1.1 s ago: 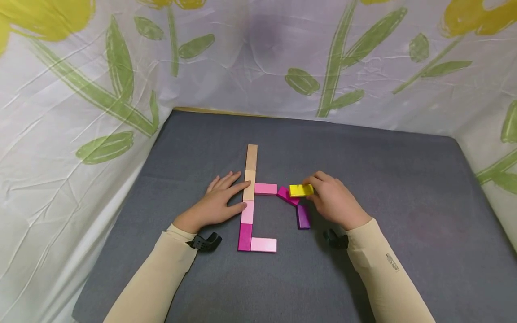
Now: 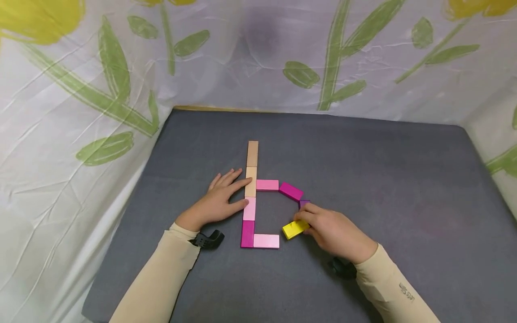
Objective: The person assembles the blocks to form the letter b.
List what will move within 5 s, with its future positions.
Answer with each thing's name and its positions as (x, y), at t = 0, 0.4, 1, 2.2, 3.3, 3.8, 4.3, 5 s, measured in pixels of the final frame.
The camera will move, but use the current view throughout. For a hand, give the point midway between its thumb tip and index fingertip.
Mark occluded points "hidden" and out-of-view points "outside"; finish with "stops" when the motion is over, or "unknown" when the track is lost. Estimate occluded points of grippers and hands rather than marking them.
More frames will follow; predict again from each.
right hand: (295, 227) (293, 230) (291, 231) (302, 210) (300, 208) (299, 210) (299, 210) (288, 205)

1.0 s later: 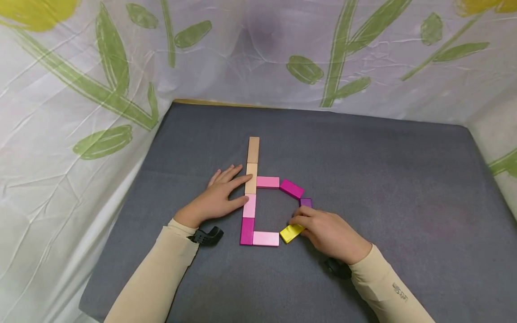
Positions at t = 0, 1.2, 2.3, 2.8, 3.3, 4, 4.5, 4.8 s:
right hand: (291, 228) (302, 208) (300, 206) (300, 207) (299, 208) (288, 202) stops

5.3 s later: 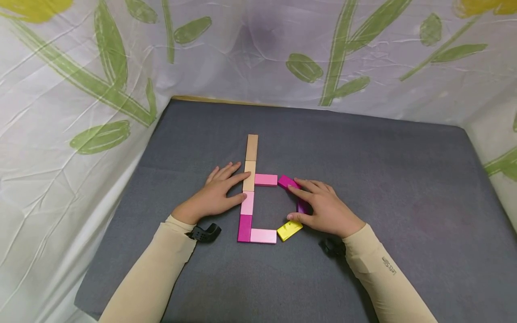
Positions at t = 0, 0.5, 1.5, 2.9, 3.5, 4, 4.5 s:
right hand: (284, 201) (297, 199) (293, 199) (289, 203) (297, 197) stops

